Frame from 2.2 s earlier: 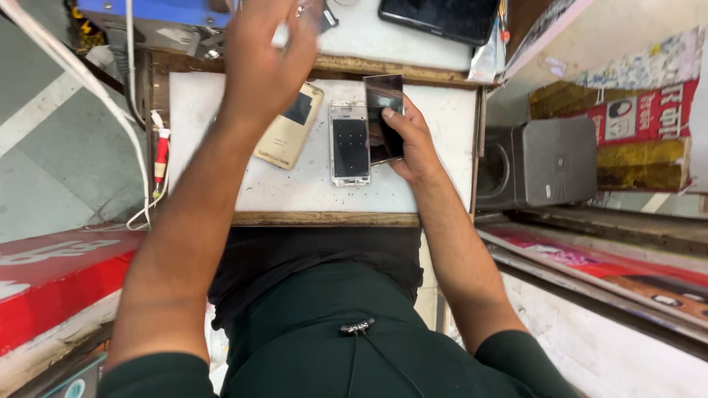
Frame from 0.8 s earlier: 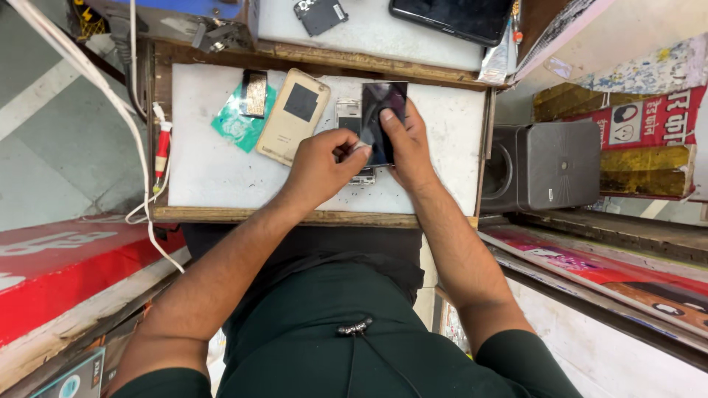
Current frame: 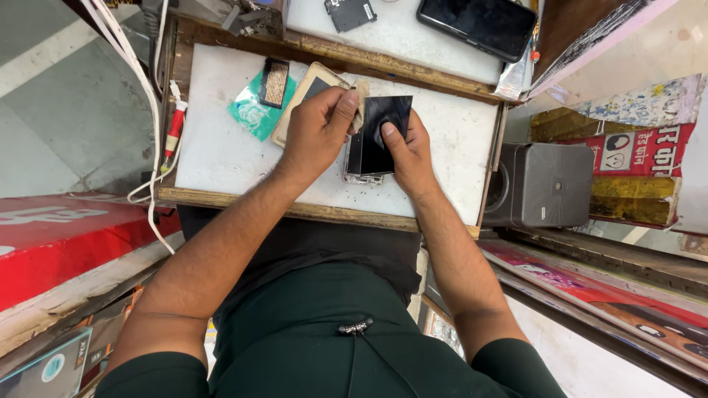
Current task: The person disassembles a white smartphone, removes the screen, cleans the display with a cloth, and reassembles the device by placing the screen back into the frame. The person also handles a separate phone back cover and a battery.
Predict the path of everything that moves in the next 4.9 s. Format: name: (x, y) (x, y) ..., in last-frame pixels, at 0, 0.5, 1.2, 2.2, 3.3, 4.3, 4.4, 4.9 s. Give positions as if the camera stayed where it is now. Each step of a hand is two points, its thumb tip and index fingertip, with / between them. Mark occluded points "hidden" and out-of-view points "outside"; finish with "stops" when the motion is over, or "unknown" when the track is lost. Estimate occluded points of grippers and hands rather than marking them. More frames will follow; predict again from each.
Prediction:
black phone display panel: (385, 133) (397, 124) (413, 121) (413, 121) (408, 102) (383, 123) (384, 123) (398, 131)
small beige cleaning cloth: (360, 97) (381, 107) (385, 143) (393, 110) (389, 157) (345, 103) (357, 111) (398, 102)
left hand: (355, 96)/(355, 117) (391, 109)/(377, 122) (395, 148)/(379, 156) (406, 115)/(382, 128) (389, 166)/(389, 163) (339, 108)/(345, 108) (350, 113)/(356, 106) (398, 98)/(391, 105)
right hand: (384, 121)/(379, 108) (403, 111)/(397, 97) (418, 106)/(411, 90) (412, 102)/(408, 85) (429, 98)/(425, 76) (392, 118)/(401, 114) (390, 116)/(402, 114) (414, 111)/(403, 98)

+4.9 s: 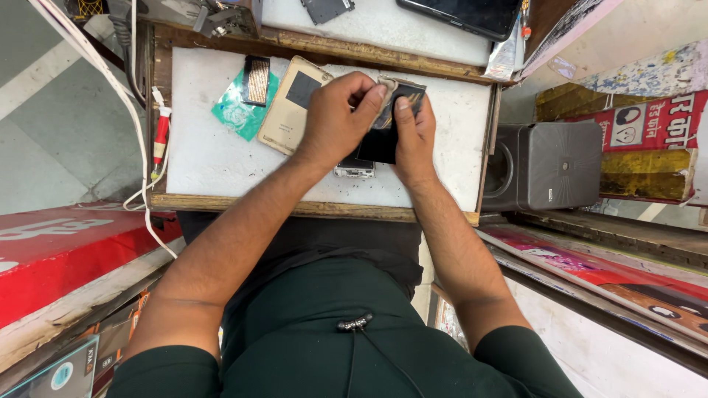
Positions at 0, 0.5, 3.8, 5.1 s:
black phone display panel: (389, 122) (392, 123) (413, 101) (371, 101)
small beige cleaning cloth: (385, 92) (381, 95) outside hidden
left hand: (385, 87)/(379, 96) (381, 97)/(372, 105) outside (367, 106)/(373, 98)
right hand: (403, 100)/(392, 88) (402, 98)/(393, 87) (440, 56)/(406, 49) (406, 59)/(338, 59)

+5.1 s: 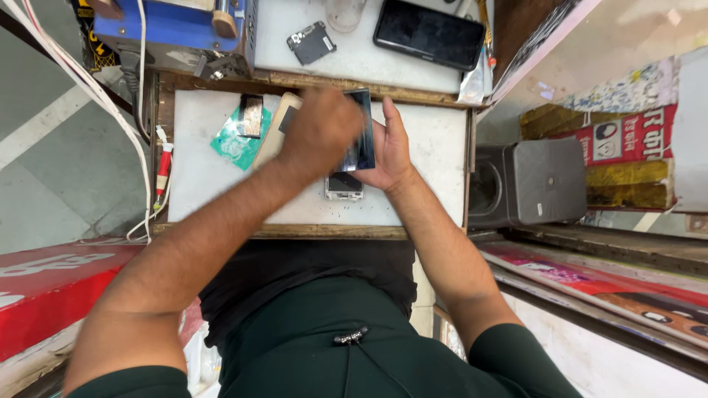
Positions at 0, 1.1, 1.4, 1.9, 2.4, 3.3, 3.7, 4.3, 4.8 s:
black phone display panel: (358, 130) (365, 124) (359, 125) (365, 124) (359, 126) (373, 114) (370, 115) (370, 106) (369, 98)
left hand: (355, 136)/(359, 128) (367, 135)/(365, 131) (356, 106)/(360, 95) (359, 113)/(359, 99) (351, 100)/(354, 93) (343, 150)/(349, 141) (359, 137)/(365, 127) (372, 131)/(377, 126) (382, 109)/(384, 104)
right hand: (387, 92)/(326, 95) (390, 88)/(340, 76) (387, 79)/(335, 80) (391, 80)/(340, 78) (383, 85)/(335, 85) (404, 84)/(366, 61) (408, 84)/(366, 57) (402, 88)/(364, 61) (397, 94)/(347, 78)

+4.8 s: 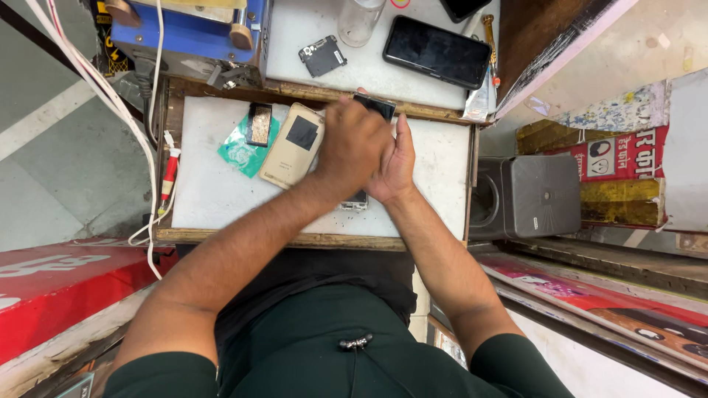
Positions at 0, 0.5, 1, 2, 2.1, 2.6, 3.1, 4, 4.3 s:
black phone display panel: (376, 112) (368, 138) (366, 138) (363, 159) (356, 139) (366, 160) (360, 156) (372, 135) (378, 131)
left hand: (389, 123)/(391, 119) (371, 98)/(370, 93) (360, 99)/(362, 96) (370, 151)/(364, 150) (378, 169)/(372, 172) (377, 142)/(377, 133) (372, 122)/(376, 114) (289, 156)/(298, 151) (215, 144)/(212, 126)
right hand: (404, 108)/(355, 91) (403, 108)/(345, 100) (393, 110)/(350, 100) (394, 116)/(338, 120) (398, 112)/(342, 101) (395, 115)/(338, 121) (391, 105)/(336, 119) (401, 104)/(365, 81) (413, 103)/(382, 77)

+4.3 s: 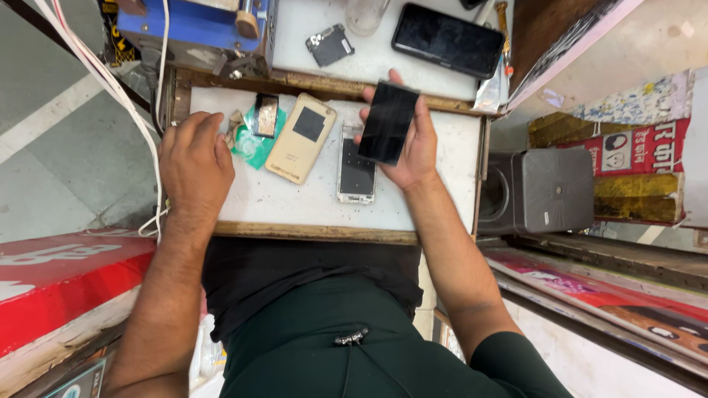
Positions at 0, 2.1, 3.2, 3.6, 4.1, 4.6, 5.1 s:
black phone display panel: (388, 123) (413, 155) stops
gold phone back cover: (300, 138) (322, 161) (313, 157) (313, 158) (299, 157) (293, 161) (293, 161)
left hand: (224, 136)/(222, 118) (283, 180)/(321, 168) (281, 187)/(303, 169) (290, 193)/(304, 170) (303, 198)/(296, 178) outside/(405, 389) outside/(439, 393)
right hand: (425, 94)/(392, 67) outside outside outside (532, 211)/(544, 211) (378, 230)/(380, 217) (360, 211)/(363, 195)

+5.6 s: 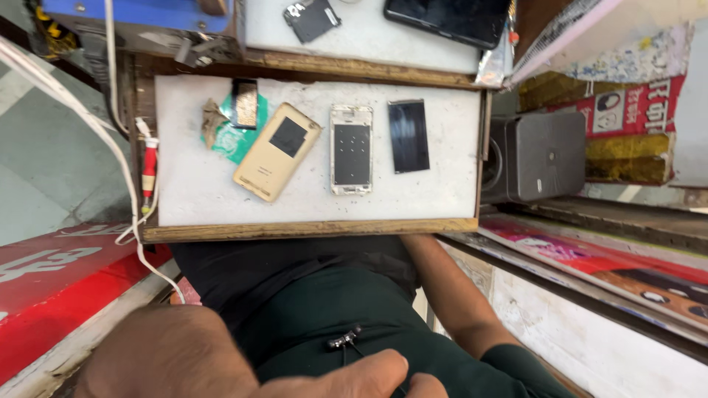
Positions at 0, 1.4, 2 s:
gold phone back cover: (277, 151) (277, 151) (303, 155)
left hand: outside (301, 252)/(285, 250) (290, 181)/(288, 176)
right hand: (358, 182)/(361, 164) (367, 180)/(372, 161) (352, 201)/(356, 155)

